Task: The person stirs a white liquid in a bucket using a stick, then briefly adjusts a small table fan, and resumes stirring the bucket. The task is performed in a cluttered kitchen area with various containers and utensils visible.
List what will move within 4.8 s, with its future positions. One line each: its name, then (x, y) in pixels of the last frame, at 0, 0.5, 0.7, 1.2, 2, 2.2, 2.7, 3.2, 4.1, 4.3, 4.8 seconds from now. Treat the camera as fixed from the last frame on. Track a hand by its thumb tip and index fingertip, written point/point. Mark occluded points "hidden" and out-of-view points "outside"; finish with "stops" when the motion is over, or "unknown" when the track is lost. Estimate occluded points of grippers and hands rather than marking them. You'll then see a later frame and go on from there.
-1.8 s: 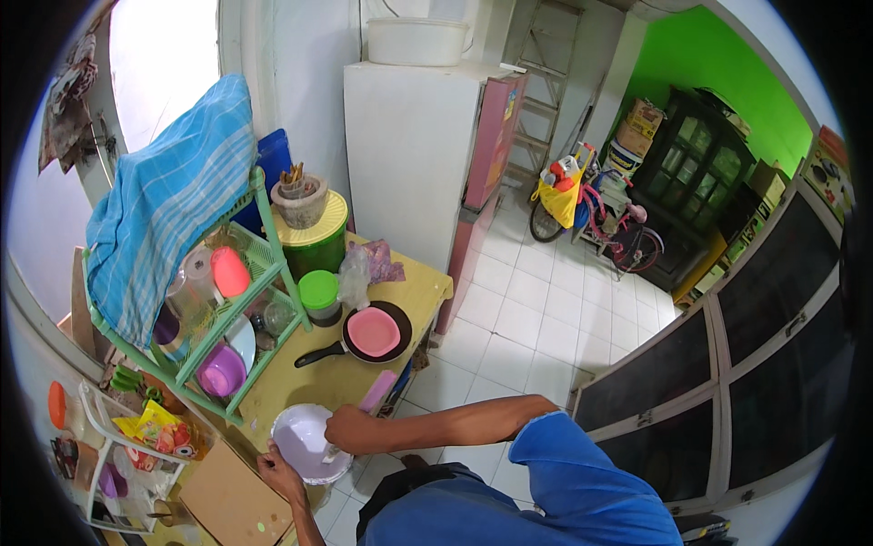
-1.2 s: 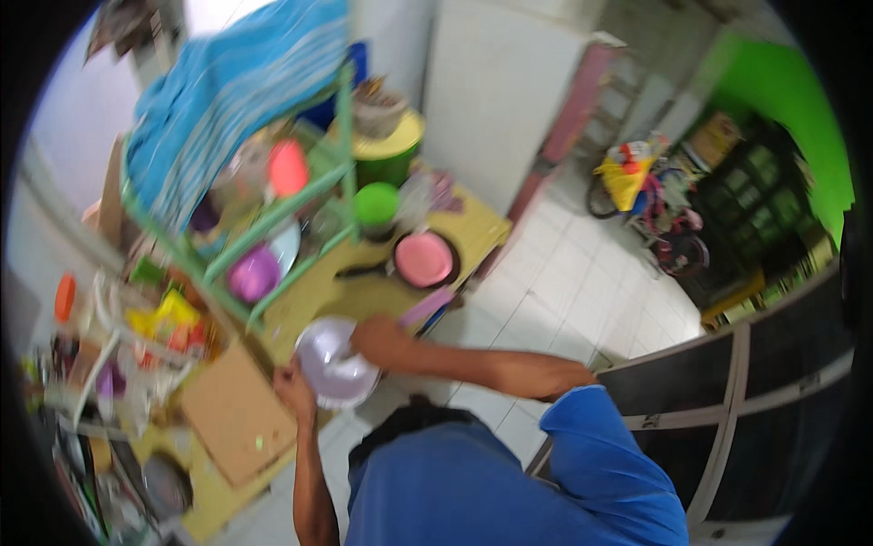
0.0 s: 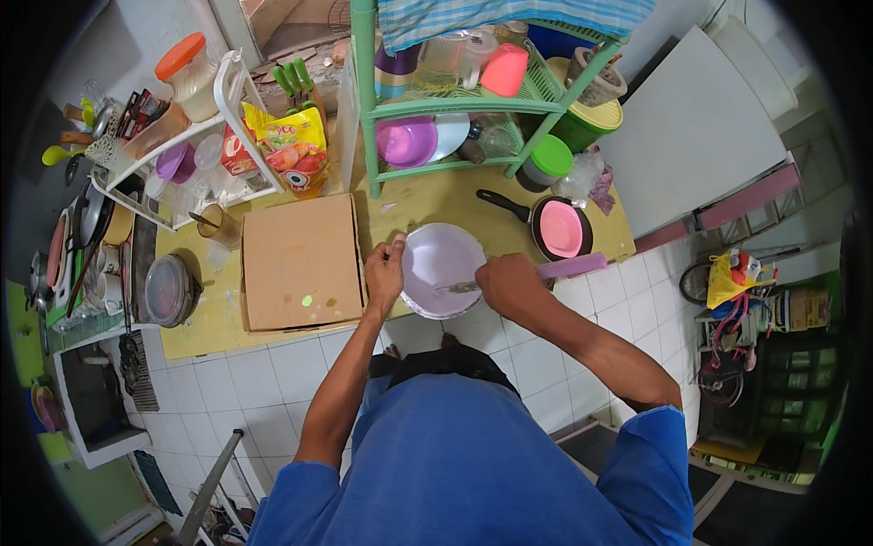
long metal stirring blade with pink handle: (518, 276) (516, 276) (527, 267) (531, 247) (514, 255) (536, 264) (532, 272) (529, 271) (522, 297) (529, 283) (535, 273)
left hand: (401, 238)/(396, 264) (403, 238)/(398, 263) (403, 239)/(398, 264) (405, 239)/(400, 263) (403, 239)/(399, 263) (403, 239)/(398, 262) (415, 221)/(402, 243) stops
right hand: (485, 280)/(490, 282) (482, 279)/(484, 281) (489, 272)/(498, 275) (497, 253)/(502, 255) (483, 262)/(487, 264) (500, 266)/(504, 268) (498, 272)/(503, 276) (502, 266)/(503, 267) (492, 292)/(495, 291) (501, 280)/(502, 283) (506, 269)/(504, 271)

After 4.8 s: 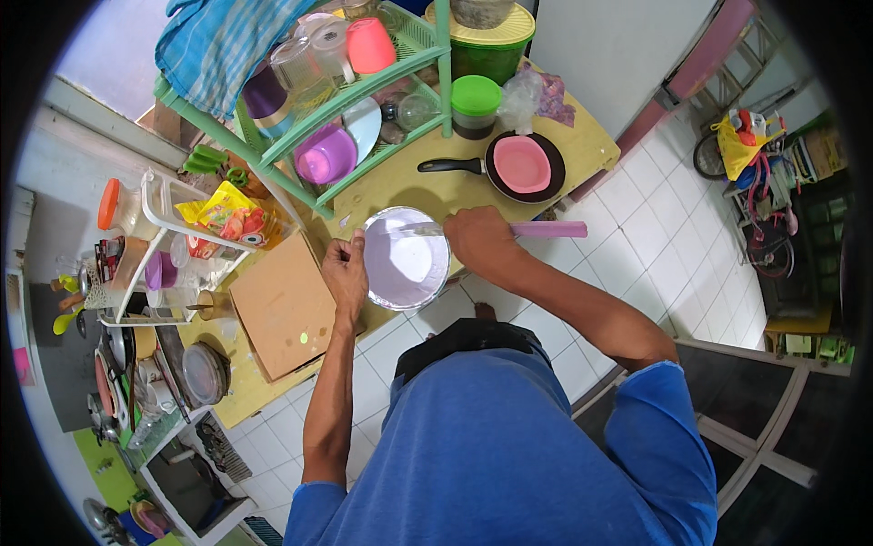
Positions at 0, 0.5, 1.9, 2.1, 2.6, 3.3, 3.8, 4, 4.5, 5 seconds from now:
long metal stirring blade with pink handle: (491, 229) (484, 237) (501, 256) (478, 240) (486, 242) (507, 236) (503, 234) (502, 247) (493, 241) (486, 236)
right hand: (457, 239)/(458, 241) (447, 244)/(449, 244) (464, 258)/(469, 257) (443, 253)/(447, 253) (449, 252)/(456, 253) (471, 244)/(474, 244) (466, 243)/(471, 244) (465, 257)/(471, 259) (456, 250)/(461, 250) (449, 246)/(455, 245)

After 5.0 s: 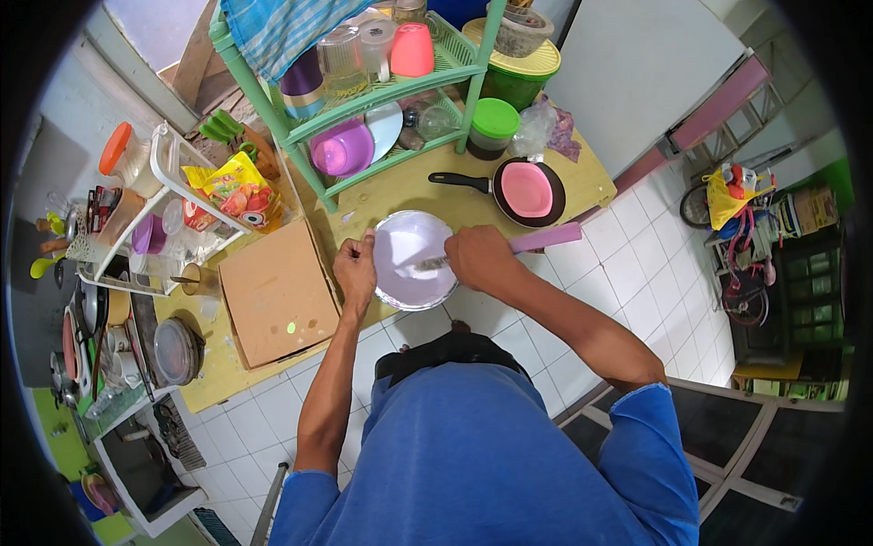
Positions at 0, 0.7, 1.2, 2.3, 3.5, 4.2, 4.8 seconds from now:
long metal stirring blade with pink handle: (496, 250) (458, 234) (458, 225) hidden hidden hidden hidden
left hand: (370, 232)/(366, 258) (351, 223)/(351, 243) (287, 372)/(301, 385) (267, 457)/(278, 460) outside outside outside
right hand: (458, 255)/(463, 255) (438, 237)/(443, 234) (403, 350)/(421, 349) (233, 474)/(234, 472) (196, 524)/(197, 521) outside outside

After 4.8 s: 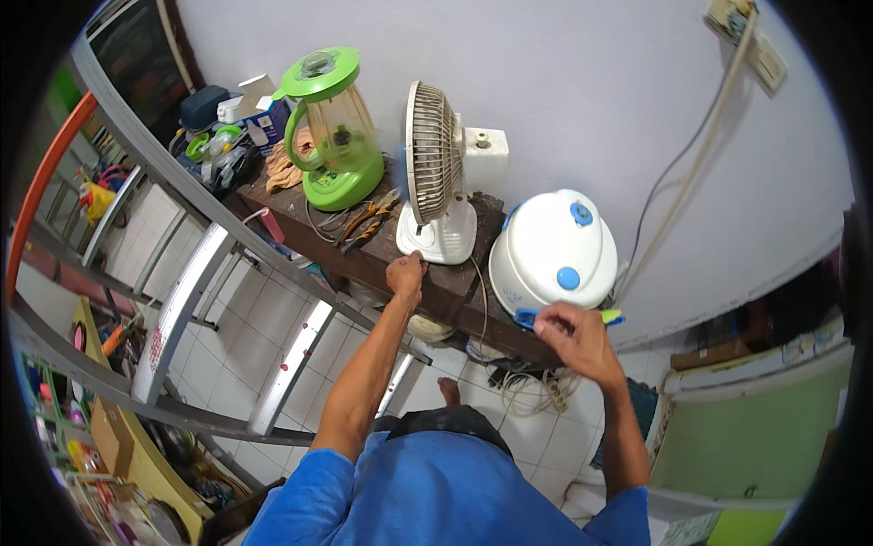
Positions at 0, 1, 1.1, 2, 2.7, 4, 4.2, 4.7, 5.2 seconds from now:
small white table fan: (441, 171) (433, 199) (436, 196) (429, 201) (435, 197) (433, 202) (433, 200) (438, 200) (450, 194)
left hand: (417, 251)/(418, 259) (415, 280)/(411, 285) (414, 281)/(410, 286) (419, 276)/(418, 281) (418, 276)/(416, 282) (418, 277)/(415, 282) (419, 277)/(416, 283) (417, 278)/(417, 283) (427, 277)/(426, 283)
right hand: (542, 326)/(544, 325) (500, 157)/(502, 146) (490, 166)/(489, 151) (474, 184)/(476, 167) (471, 187)/(468, 168) (478, 168)/(468, 164) (477, 170)/(469, 162) (502, 190)/(489, 141) (517, 193)/(500, 143)

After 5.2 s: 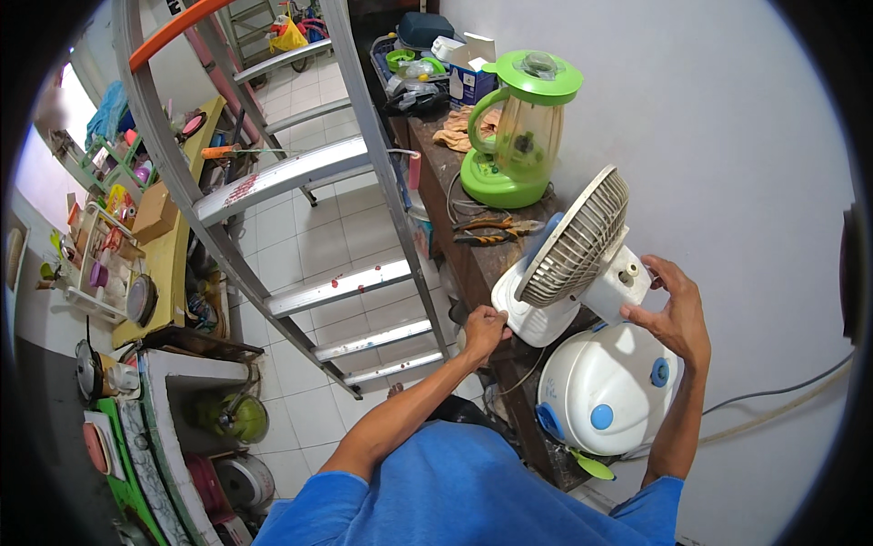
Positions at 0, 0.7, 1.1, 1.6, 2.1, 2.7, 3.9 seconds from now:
long metal stirring blade with pink handle: hidden (166, 129) (166, 129) (166, 129) (166, 129) (166, 129) (185, 116)
left hand: (505, 312)/(500, 316) (353, 397)/(358, 394) (275, 452)/(277, 452) (266, 456)/(268, 462) (222, 360)/(227, 365) (155, 191)/(160, 194) (158, 157)/(161, 165)
right hand: (627, 313)/(647, 257) (455, 433)/(451, 423) (272, 423)/(273, 419) (164, 324)/(166, 323) (125, 209)/(128, 214) (163, 135)/(165, 134) (183, 122)/(184, 121)

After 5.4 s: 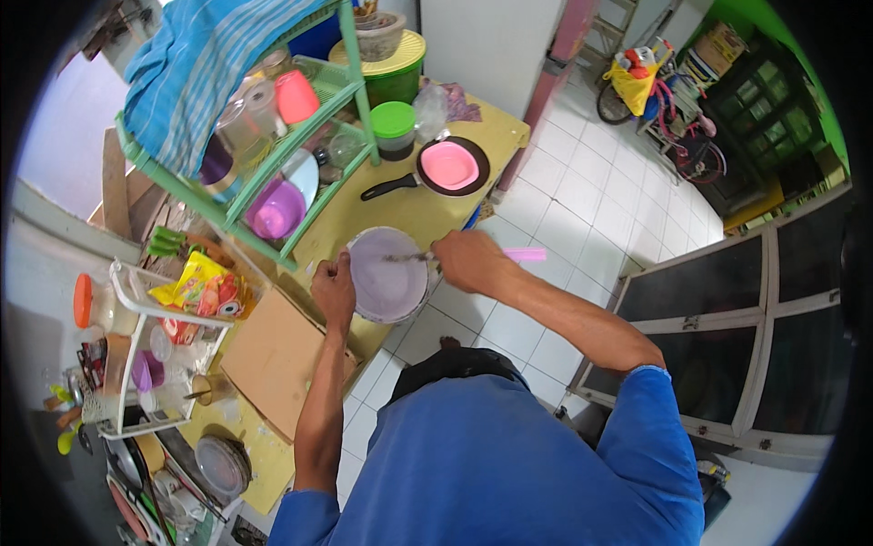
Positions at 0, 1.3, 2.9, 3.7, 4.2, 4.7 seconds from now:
long metal stirring blade with pink handle: (464, 257) (468, 269) (456, 255) (446, 247) (444, 245) (411, 249)
left hand: (344, 252)/(342, 274) (335, 255)/(334, 282) (339, 261)/(338, 282) (333, 260)/(335, 286) (339, 259)/(342, 281) (312, 260)/(324, 269)
right hand: (451, 261)/(452, 261) (450, 275)/(453, 273) (441, 268)/(442, 268) (430, 257)/(433, 258) (431, 256)/(432, 255) (397, 261)/(397, 255)

